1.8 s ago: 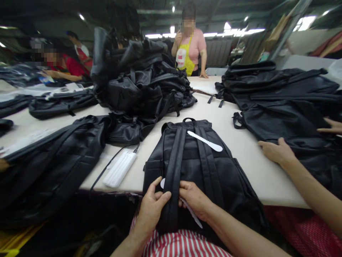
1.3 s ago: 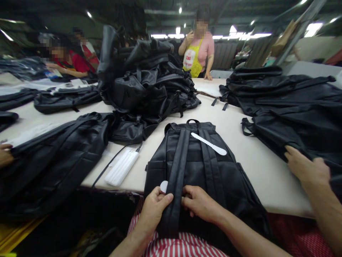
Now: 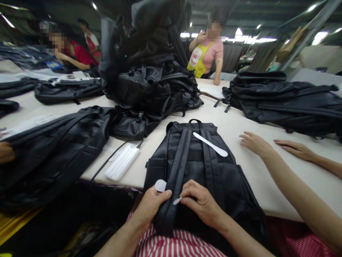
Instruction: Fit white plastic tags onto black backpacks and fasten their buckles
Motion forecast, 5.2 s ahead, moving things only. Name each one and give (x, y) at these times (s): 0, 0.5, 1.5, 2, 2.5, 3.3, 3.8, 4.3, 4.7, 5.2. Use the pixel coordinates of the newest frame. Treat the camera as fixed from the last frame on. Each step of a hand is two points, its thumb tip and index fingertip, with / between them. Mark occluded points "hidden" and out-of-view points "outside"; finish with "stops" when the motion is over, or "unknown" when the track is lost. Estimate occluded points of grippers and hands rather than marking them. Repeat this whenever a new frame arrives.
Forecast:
left hand: (172, 191)/(172, 189) (173, 191)/(170, 191) (165, 187)/(165, 197) (166, 190)/(164, 194) (164, 193)/(164, 196) (165, 189)/(163, 192) (167, 190)/(165, 193) (168, 187)/(164, 194) (168, 188)/(164, 195) (167, 190)/(167, 195)
right hand: (183, 200)/(181, 201) (181, 196)/(179, 197) (172, 187)/(172, 192) (170, 187)/(171, 192) (170, 187)/(170, 192) (171, 186)/(166, 191) (173, 188)/(168, 191) (177, 191)/(169, 181) (174, 191)/(172, 184) (175, 190)/(172, 179)

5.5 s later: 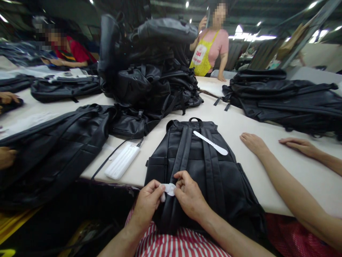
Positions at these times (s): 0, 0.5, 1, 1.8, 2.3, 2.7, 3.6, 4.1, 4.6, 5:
black backpack: (197, 174) (197, 174) (197, 174) (197, 174) (197, 174) (194, 175) (196, 158) stops
white serrated plastic tag: (169, 189) (172, 187) (170, 187) (174, 191) (179, 192) (186, 155) stops
left hand: (164, 185)/(162, 195) (165, 182)/(162, 192) (163, 181)/(162, 188) (168, 182)/(165, 188) (162, 176)/(161, 182) (158, 174)/(146, 165) (160, 139)/(156, 132) (163, 183)/(162, 184) (168, 183)/(173, 165) (165, 176)/(172, 169)
right hand: (179, 190)/(174, 180) (179, 189)/(175, 178) (178, 189)/(173, 180) (179, 188)/(180, 175) (222, 157)/(222, 150) (234, 171)/(241, 166) (240, 179)/(236, 167) (216, 206)/(210, 197) (215, 206)/(211, 201) (215, 205)/(211, 200)

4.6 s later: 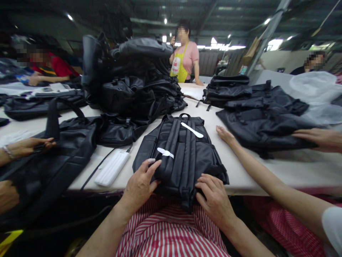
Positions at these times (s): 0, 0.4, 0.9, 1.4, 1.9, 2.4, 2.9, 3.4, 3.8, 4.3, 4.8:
left hand: (157, 179)/(160, 161) (154, 174)/(160, 166) (155, 171)/(150, 159) (155, 169)/(149, 159) (153, 168)/(148, 162) (151, 167)/(145, 161) (152, 167)/(146, 162) (150, 166)/(144, 162) (149, 164)/(142, 161) (150, 166)/(143, 162) (148, 164)/(142, 162)
right hand: (199, 191)/(196, 187) (199, 190)/(195, 187) (203, 186)/(196, 182) (166, 155)/(168, 155) (168, 156)/(167, 160) (169, 157)/(163, 153) (167, 155)/(160, 151) (163, 153)/(161, 152) (160, 153)/(159, 155) (168, 154)/(164, 153) (163, 154)/(164, 156)

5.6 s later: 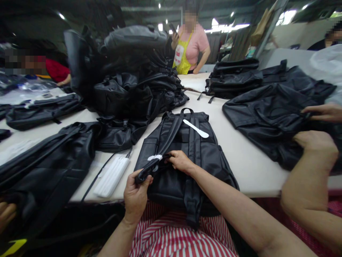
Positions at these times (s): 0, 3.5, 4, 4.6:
black backpack: (185, 156) (184, 163) (187, 166) (194, 163)
left hand: (150, 177)/(143, 172) (200, 217)/(197, 226) (198, 202)/(194, 211) (193, 157)/(197, 162)

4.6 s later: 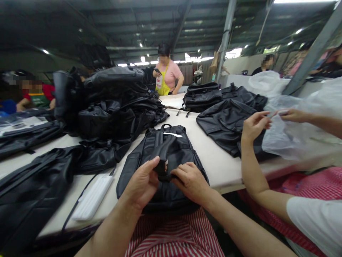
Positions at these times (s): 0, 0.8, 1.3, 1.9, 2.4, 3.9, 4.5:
black backpack: (163, 163) (163, 165) (161, 168) (160, 174) (159, 175) (164, 171) (164, 171)
left hand: (159, 158)/(162, 161) (172, 165)/(175, 166) (177, 188)/(177, 187) (172, 200)/(170, 199) (173, 201)/(172, 199) (176, 179)/(179, 180) (174, 179)/(177, 183)
right hand: (172, 179)/(171, 177) (177, 153)/(175, 153) (173, 170)/(170, 167) (179, 178)/(176, 178) (178, 181)/(176, 180) (180, 176)/(179, 176) (179, 177)/(179, 177)

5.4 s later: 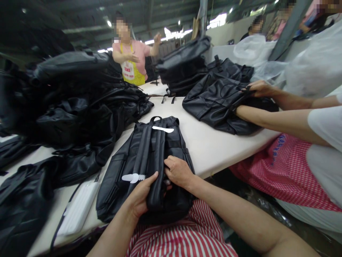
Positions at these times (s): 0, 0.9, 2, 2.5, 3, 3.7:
black backpack: (147, 168) (147, 168) (144, 171) (141, 172) stops
white serrated plastic tag: (164, 129) (164, 129) (160, 130) (174, 147) (174, 152) (176, 166)
left hand: (160, 173)/(166, 179) (157, 174)/(161, 176) (159, 176)/(165, 177) (156, 175)/(162, 176) (156, 176)/(161, 176) (154, 178)/(160, 178)
right hand: (166, 167)/(166, 169) (175, 149)/(171, 148) (162, 133)/(162, 132) (168, 144)/(170, 146) (172, 152)/(176, 155) (179, 162)/(182, 166)

